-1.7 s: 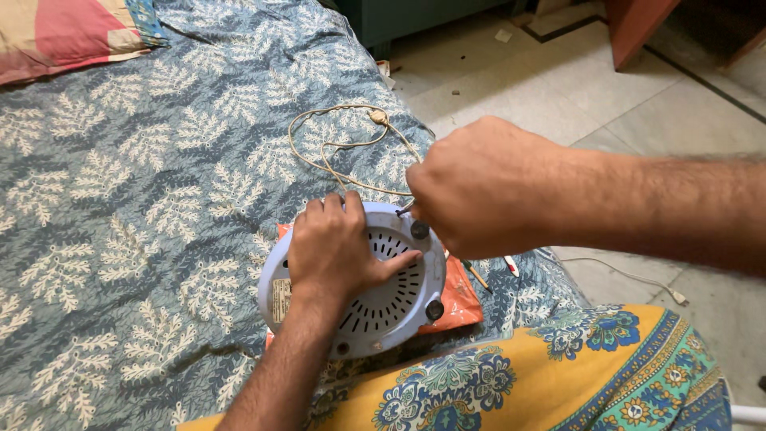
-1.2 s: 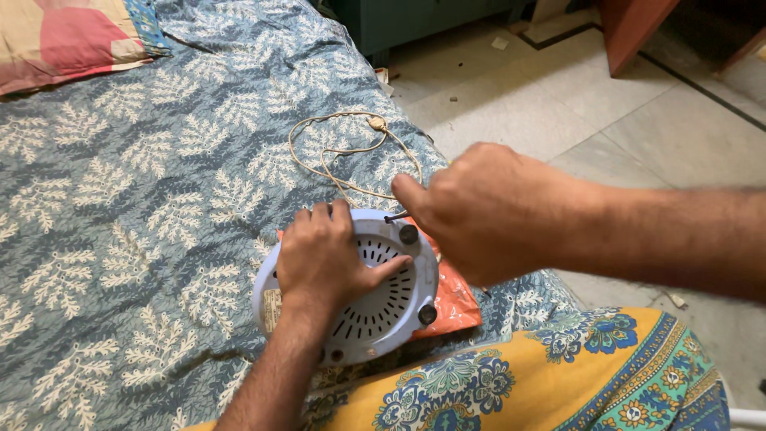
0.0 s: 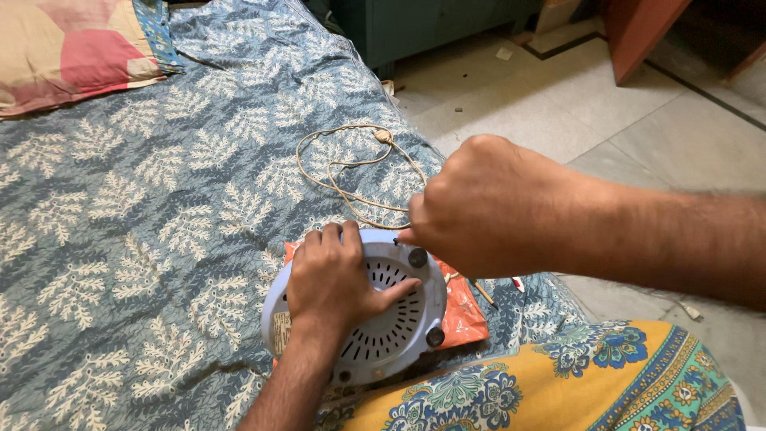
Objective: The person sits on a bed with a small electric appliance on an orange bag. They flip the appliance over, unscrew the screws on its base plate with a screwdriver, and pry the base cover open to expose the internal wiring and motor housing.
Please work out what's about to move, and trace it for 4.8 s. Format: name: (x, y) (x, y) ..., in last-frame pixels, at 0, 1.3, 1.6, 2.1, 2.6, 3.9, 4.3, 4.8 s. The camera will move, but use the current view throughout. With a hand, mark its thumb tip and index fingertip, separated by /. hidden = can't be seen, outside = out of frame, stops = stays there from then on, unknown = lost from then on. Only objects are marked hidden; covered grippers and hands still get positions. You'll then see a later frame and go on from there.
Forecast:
green-handled screwdriver: (400, 239) hidden hidden hidden (415, 224) (411, 222) (407, 230) (412, 226)
left hand: (415, 285)/(348, 228) (416, 282)/(348, 237) (419, 272)/(356, 228) (426, 273)/(361, 225) (425, 270)/(359, 223) (423, 267)/(355, 231) stops
right hand: (417, 244)/(463, 224) (464, 249)/(455, 238) (457, 263)/(441, 242) (452, 252)/(438, 221) (443, 238)/(444, 214) (443, 233)/(446, 203) (449, 231)/(450, 217) (441, 239)/(451, 212)

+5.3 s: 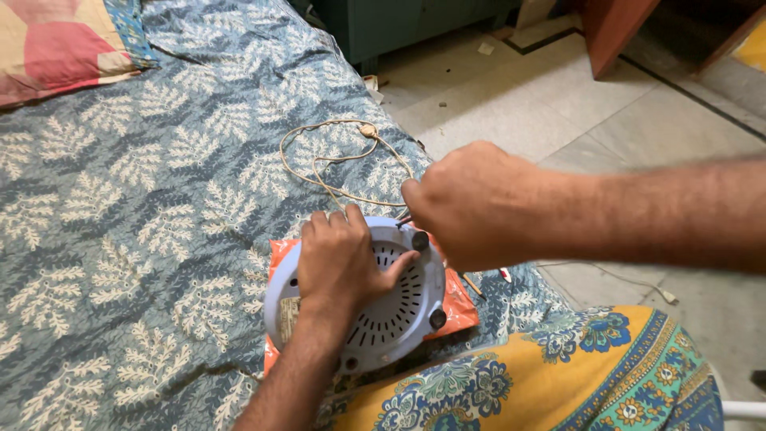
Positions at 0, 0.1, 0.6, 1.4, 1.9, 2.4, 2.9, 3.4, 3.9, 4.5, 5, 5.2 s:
lavender mixer grinder base with cord: (357, 295) (356, 295) (355, 288) (338, 281) (316, 244) (345, 212) (399, 162) (351, 265) (351, 276) (341, 270) (345, 268) (348, 266)
green-handled screwdriver: (406, 220) (402, 219) (414, 218) (387, 209) (448, 117) (451, 178) (537, 131) (478, 184) (471, 197) stops
left hand: (411, 260)/(347, 231) (412, 261)/(346, 233) (410, 253)/(345, 223) (299, 264)/(267, 254) (268, 218)/(257, 225) (285, 181)/(272, 205) (302, 132)/(303, 136) (269, 278)/(266, 246) (276, 295)/(270, 263) (262, 282)/(263, 257) (272, 280)/(268, 258) (275, 277)/(273, 257)
right hand: (455, 223)/(455, 207) (449, 221)/(455, 203) (463, 230)/(467, 214) (417, 215)/(433, 213) (448, 134)/(457, 159) (419, 195)/(424, 195) (503, 157)/(516, 145) (439, 258)/(464, 225) (439, 269)/(461, 236) (431, 259)/(452, 227) (439, 253)/(458, 223) (439, 250)/(460, 221)

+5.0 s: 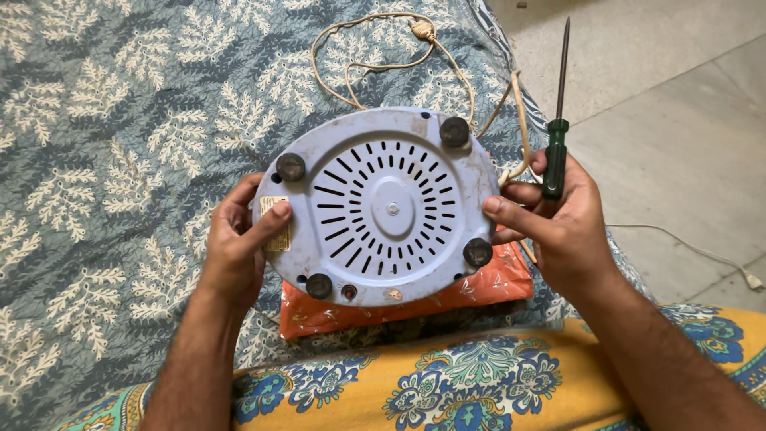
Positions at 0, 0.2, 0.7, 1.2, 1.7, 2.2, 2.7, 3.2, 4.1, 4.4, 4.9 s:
lavender mixer grinder base with cord: (376, 207) (379, 206) (401, 202) (430, 207) (433, 185) (427, 180) (420, 177) (416, 178) (423, 195) (431, 200) (445, 200)
green-handled screwdriver: (558, 125) (561, 125) (564, 110) (570, 105) (567, 89) (567, 101) (558, 109) (549, 100) (547, 93) (553, 90) (560, 93)
small metal screw: hidden hidden hidden hidden hidden hidden hidden hidden (318, 296) (342, 300) (353, 293)
left hand: (287, 212)/(287, 182) (291, 210)/(292, 182) (317, 207)/(310, 182) (353, 227)/(333, 193) (393, 402)/(395, 373) outside (506, 357)/(502, 351) (480, 365)/(479, 360) (324, 303)/(322, 283) (350, 310)/(342, 288) (355, 305)/(342, 292)
right hand: (498, 204)/(531, 167) (500, 200)/(534, 164) (503, 170)/(532, 158) (529, 164)/(551, 146) (536, 140)/(553, 121) (534, 137)/(552, 128) (518, 138)/(540, 130) (506, 138)/(532, 129) (514, 151)/(533, 136) (522, 153)/(543, 148) (528, 150)/(546, 144)

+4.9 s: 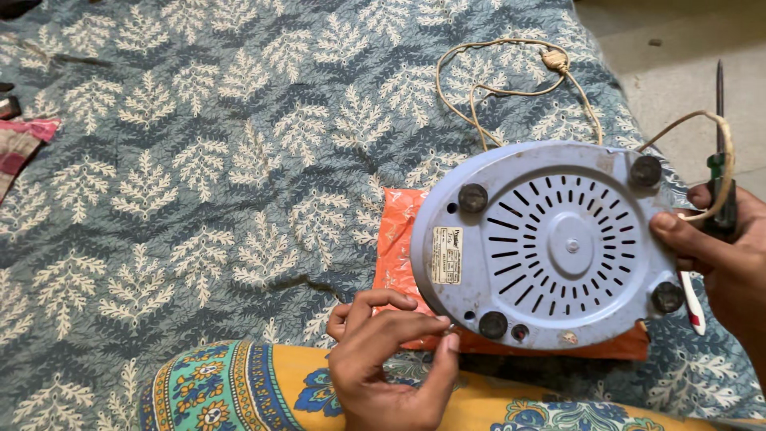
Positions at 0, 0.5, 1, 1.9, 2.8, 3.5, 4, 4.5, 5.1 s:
lavender mixer grinder base with cord: (545, 245) (542, 246) (531, 263) (575, 241) (653, 167) (722, 222) outside outside outside
green-handled screwdriver: (720, 162) (715, 160) (716, 162) (761, 133) outside outside outside outside outside
small metal screw: (451, 328) (449, 280) (437, 225) (478, 193) (631, 62) (653, 191) (720, 188) hidden hidden
left hand: (449, 340)/(442, 325) (451, 292)/(441, 272) (435, 237)/(428, 215) (473, 204)/(471, 186) (623, 72)/(633, 49) (642, 202)/(650, 191) (719, 198)/(721, 190) outside outside
right hand: (662, 217)/(685, 214) (662, 221)/(687, 217) (651, 240)/(682, 220) (699, 210)/(726, 194) outside outside outside outside outside

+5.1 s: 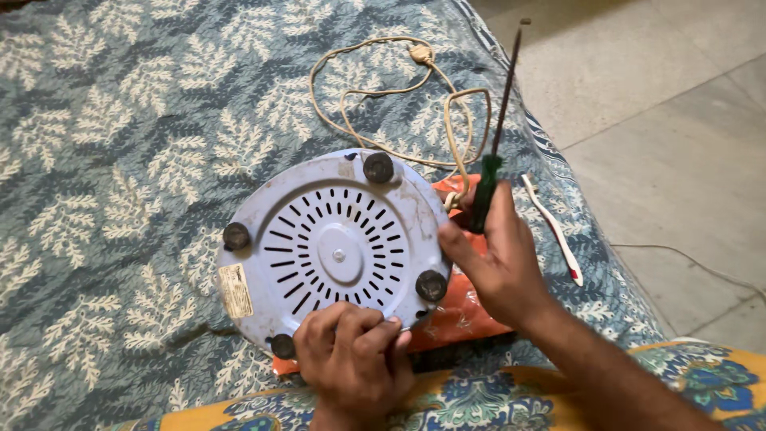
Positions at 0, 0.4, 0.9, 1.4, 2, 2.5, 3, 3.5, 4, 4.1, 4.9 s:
lavender mixer grinder base with cord: (333, 254) (166, 205) (203, 163) (225, 152) (177, 157) (174, 195) (184, 212) (106, 213) (38, 223) (40, 219) (44, 220)
green-handled screwdriver: (493, 156) (357, 157) (374, 117) (483, 82) (391, 56) (365, 117) (349, 140) (267, 158) (177, 214) (174, 209) (192, 251)
left hand: (401, 321)/(386, 319) (201, 255)/(184, 260) (241, 213)/(218, 207) (242, 235)/(220, 230) outside/(27, 146) outside/(24, 177) (16, 194)/(43, 220) outside/(1, 218) outside outside outside
right hand: (434, 232)/(463, 194) (273, 275)/(310, 174) (290, 230)/(330, 139) (362, 200)/(418, 122) (262, 197)/(352, 109) (277, 272)/(337, 171) (268, 301)/(325, 186) (164, 317)/(264, 156) (109, 346)/(81, 267) (92, 348)/(81, 273) (95, 370)/(98, 295)

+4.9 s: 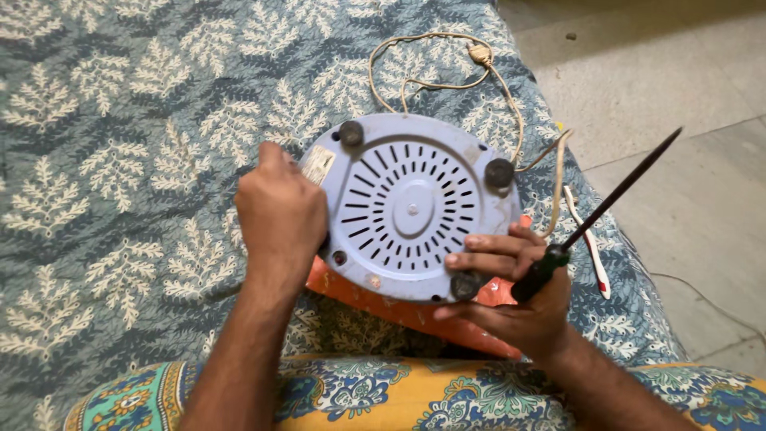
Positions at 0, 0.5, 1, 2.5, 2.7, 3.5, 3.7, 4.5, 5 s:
lavender mixer grinder base with cord: (409, 208) (426, 215) (444, 227) (453, 229) (452, 230) (447, 228) (447, 229) (441, 227) (447, 219)
green-handled screwdriver: (563, 250) (595, 264) (645, 137) (542, 76) (542, 76) (534, 77) (534, 77) (530, 74) (498, 82)
left hand: (288, 167)/(289, 170) (291, 169)/(292, 169) (342, 193)/(332, 170) (404, 166)/(385, 155) (408, 163)/(390, 151) (404, 159)/(390, 144) (408, 154)/(394, 139) (395, 165)/(391, 128) (396, 146)/(390, 120)
right hand: (442, 314)/(476, 267) (467, 327)/(495, 278) (437, 210)/(522, 139) (418, 179)/(502, 126) (419, 179)/(500, 127) (417, 174)/(496, 125) (418, 175)/(495, 124) (448, 162)/(496, 131) (537, 112)/(545, 72)

